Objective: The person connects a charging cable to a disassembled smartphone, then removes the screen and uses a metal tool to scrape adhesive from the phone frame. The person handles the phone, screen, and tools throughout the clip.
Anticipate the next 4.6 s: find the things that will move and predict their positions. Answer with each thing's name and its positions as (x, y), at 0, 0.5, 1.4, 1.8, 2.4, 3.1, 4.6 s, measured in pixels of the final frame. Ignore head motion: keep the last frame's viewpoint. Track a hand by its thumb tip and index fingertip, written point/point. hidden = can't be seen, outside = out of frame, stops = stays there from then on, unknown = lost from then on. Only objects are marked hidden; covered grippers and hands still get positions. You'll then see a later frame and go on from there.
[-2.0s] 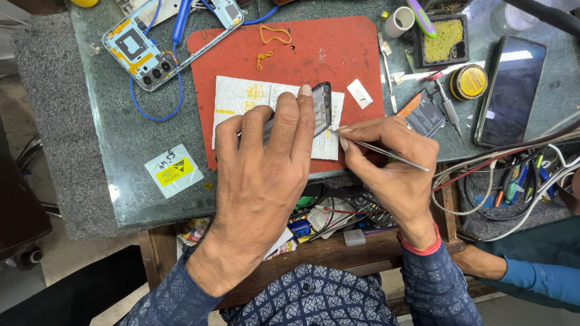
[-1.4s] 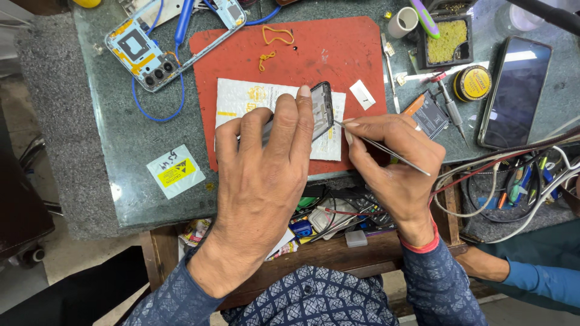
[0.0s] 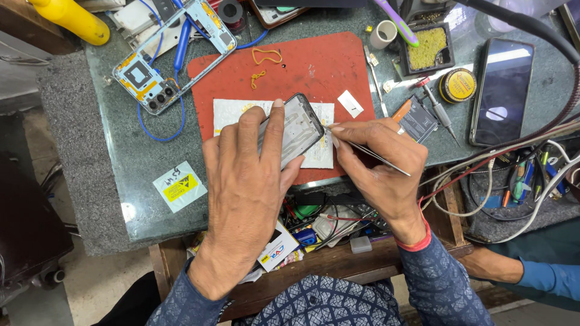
metal tweezers: (366, 151) (368, 154) (366, 155) (366, 153) (366, 157) (382, 144) (383, 144)
left hand: (297, 165)/(277, 103) (297, 163)/(276, 103) (294, 164)/(273, 105) (295, 161)/(273, 105) (296, 161)/(272, 104) (297, 160)/(268, 103) (317, 133)/(319, 109)
right hand: (340, 142)/(340, 131) (340, 144)/(340, 134) (340, 145)/(341, 135) (339, 144)/(339, 134) (340, 146)/(339, 138) (353, 133)/(354, 121) (355, 133)/(356, 120)

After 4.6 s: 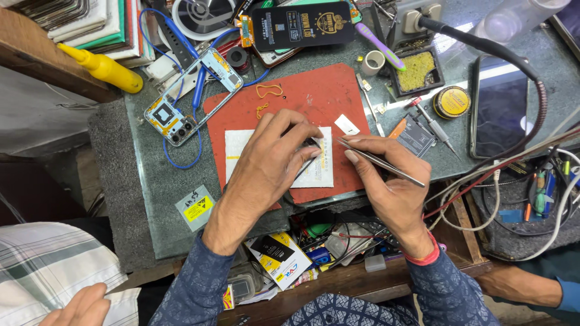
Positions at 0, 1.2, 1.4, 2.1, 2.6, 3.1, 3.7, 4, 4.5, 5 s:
black-edged silver phone frame: (286, 167) (273, 169) (273, 169) (276, 167) stops
metal tweezers: (381, 163) (378, 166) (367, 169) (353, 178) (353, 181) (353, 177) (351, 180) (350, 179) (346, 175) (350, 181)
left hand: (317, 155)/(316, 135) (223, 109)/(219, 123) (213, 127)/(193, 121) (296, 182)/(263, 136) (300, 182)/(264, 136) stops
right hand: (354, 154)/(353, 142) (353, 156)/(351, 147) (348, 162)/(345, 154) (335, 166)/(333, 156) (333, 166)/(334, 156) (333, 162)/(334, 153) (330, 163)/(338, 162) (332, 164)/(336, 162) stops

